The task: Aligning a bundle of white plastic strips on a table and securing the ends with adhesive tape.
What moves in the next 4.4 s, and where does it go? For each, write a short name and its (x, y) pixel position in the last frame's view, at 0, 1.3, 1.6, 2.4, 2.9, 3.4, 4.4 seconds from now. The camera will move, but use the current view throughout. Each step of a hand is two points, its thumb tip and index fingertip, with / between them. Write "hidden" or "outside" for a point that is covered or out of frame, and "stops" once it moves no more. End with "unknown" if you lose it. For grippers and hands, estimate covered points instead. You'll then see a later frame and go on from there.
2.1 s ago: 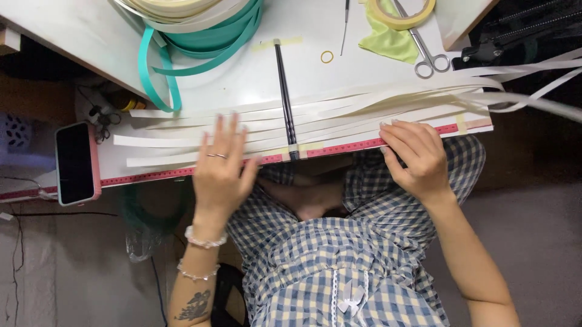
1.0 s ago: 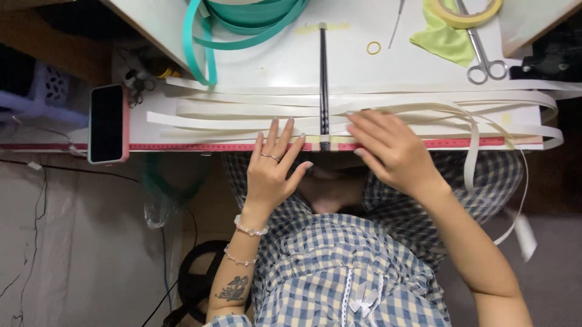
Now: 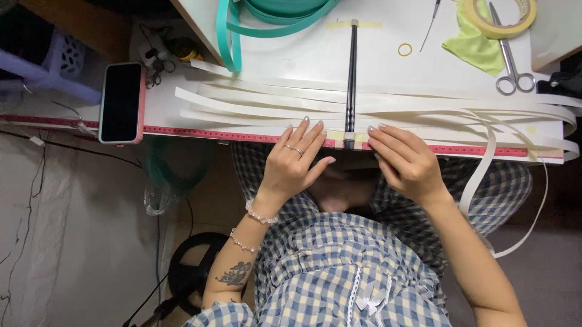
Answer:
yellow masking tape roll: (500, 13) (500, 13) (500, 13) (500, 13) (500, 13) (500, 13) (450, 123)
left hand: (334, 157)/(326, 134) (340, 165)/(326, 126) (343, 165)/(326, 128) (336, 163)/(322, 128) (236, 146)/(216, 122) (244, 147)/(225, 127) (300, 223)/(291, 185)
right hand: (374, 151)/(367, 140) (381, 147)/(373, 137) (386, 141)/(384, 124) (380, 149)/(377, 135) (381, 147)/(377, 137) (402, 158)/(403, 141) (445, 167)/(446, 163)

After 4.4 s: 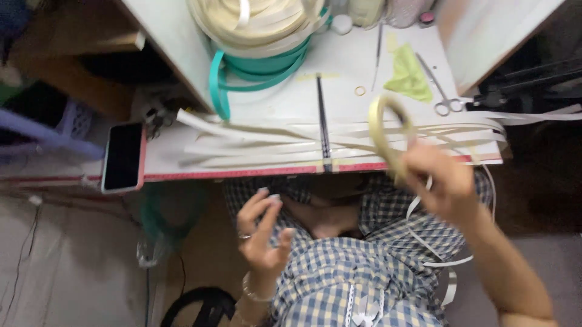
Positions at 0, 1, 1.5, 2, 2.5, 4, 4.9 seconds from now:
yellow masking tape roll: (392, 136) (235, 227) (207, 261) (201, 238) (225, 215) (302, 211) (299, 248)
piece of masking tape: hidden hidden (178, 262) (191, 244) (208, 254) (293, 227) (295, 254)
left hand: (291, 231)/(281, 202) (235, 250)/(234, 250) (147, 259)/(152, 258) (164, 245)/(168, 243) (174, 279)/(172, 272) (300, 231)/(296, 222) (287, 262)/(287, 269)
right hand: (399, 171)/(399, 168) (247, 249)/(249, 243) (229, 280)/(223, 275) (209, 260)/(211, 243) (239, 232)/(236, 226) (301, 226)/(296, 225) (296, 254)/(291, 244)

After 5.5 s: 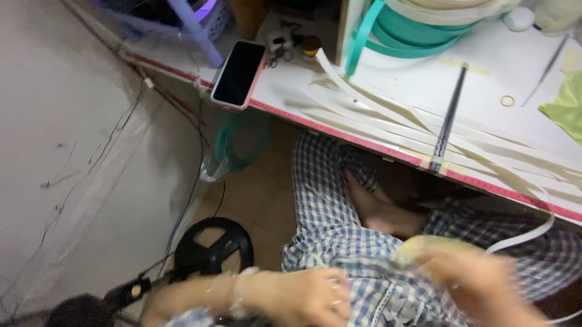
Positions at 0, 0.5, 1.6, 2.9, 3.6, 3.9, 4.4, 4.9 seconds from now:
yellow masking tape roll: (438, 251) (548, 92) (525, 100) stops
piece of masking tape: (332, 220) (298, 202) (296, 158) (314, 83) (301, 130) (303, 130) (306, 123) (318, 108)
left hand: (336, 323)/(331, 326) (299, 187)/(301, 173) (300, 148)/(295, 120) (312, 69)/(312, 46) (308, 116)/(314, 101) (305, 119)/(313, 107) (307, 118)/(311, 115) (316, 108)/(322, 107)
right hand: (425, 275)/(419, 270) (524, 104)/(524, 92) (299, 191)/(298, 191) (317, 139)/(320, 144) (295, 157)/(300, 143) (295, 158)/(297, 150) (311, 143)/(313, 138) (319, 133)/(322, 134)

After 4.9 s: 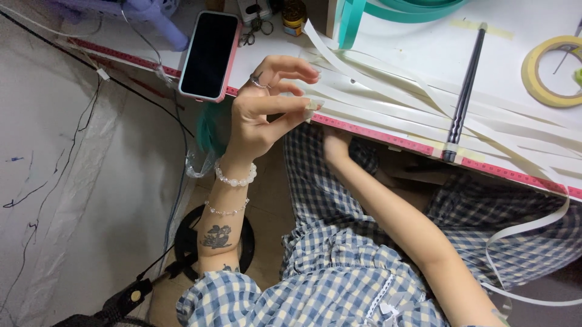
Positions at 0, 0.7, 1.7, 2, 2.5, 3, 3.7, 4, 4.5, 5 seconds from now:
piece of masking tape: (312, 109) (325, 100) (313, 97) (316, 87) (315, 84) (317, 81) (314, 85) (315, 88) (314, 98) (310, 100)
left hand: (310, 109)/(317, 108) (328, 103)/(333, 102) (307, 128)/(308, 109) (314, 125)/(309, 105) (308, 118)/(305, 107) (308, 117)/(314, 108) (312, 119)/(314, 108) (316, 121)/(317, 106) (309, 101)/(307, 84) (307, 90)/(310, 87)
right hand: (311, 120)/(315, 121) (319, 119)/(328, 97) (325, 73)/(316, 78) (320, 65)/(322, 58) (317, 52)/(323, 48) (321, 49)/(322, 47) (325, 53)/(315, 59) (322, 62)/(316, 68) (307, 80)/(310, 82) (330, 103)/(321, 89)

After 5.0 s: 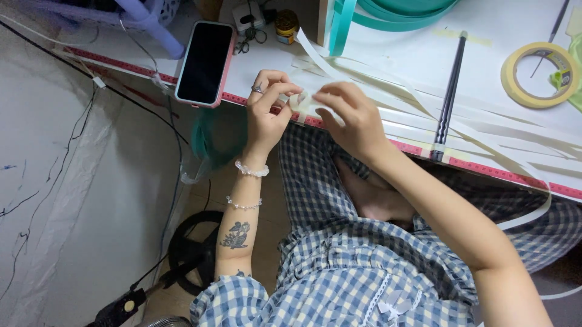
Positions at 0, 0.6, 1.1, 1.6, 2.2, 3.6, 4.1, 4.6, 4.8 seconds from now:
piece of masking tape: (301, 102) (293, 99) (296, 95) (296, 95) (294, 96) (311, 89) (317, 84) (302, 90) (298, 98)
left hand: (299, 93)/(301, 90) (296, 101)/(298, 83) (306, 107)/(296, 79) (305, 107)/(294, 75) (304, 109)/(292, 77) (308, 96)/(305, 72) (319, 92)/(315, 78) (301, 98)/(291, 80) (295, 103)/(293, 94)
right hand: (321, 105)/(311, 91) (321, 109)/(313, 110) (319, 108)/(315, 110) (318, 118)/(314, 110) stops

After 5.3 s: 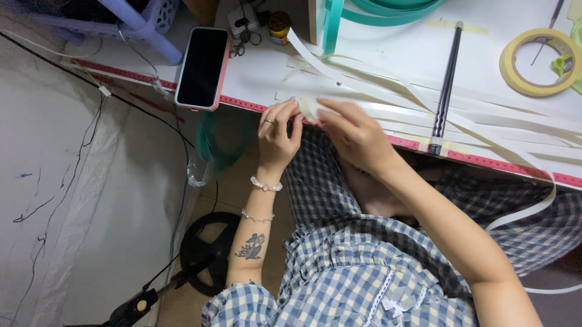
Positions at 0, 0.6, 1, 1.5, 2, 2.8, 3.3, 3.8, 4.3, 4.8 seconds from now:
piece of masking tape: (307, 108) (302, 116) (303, 115) (302, 116) (302, 116) (304, 111) (304, 89) (304, 85) (307, 84) (304, 93)
left hand: (301, 113)/(298, 102) (300, 116)/(296, 109) (300, 117)/(296, 112) (301, 118)/(296, 113) (301, 117)/(296, 113) (296, 110)/(292, 91) (308, 90)/(301, 54) (309, 84)/(302, 52) (307, 89)/(301, 55) (302, 86)/(304, 88)
right hand: (323, 123)/(317, 113) (332, 108)/(317, 92) (330, 117)/(313, 104) (320, 113)/(302, 91) (318, 113)/(303, 88) (318, 113)/(316, 99) (318, 112)/(320, 93) (318, 112)/(319, 94) (341, 73)/(333, 63) (346, 79)/(342, 59)

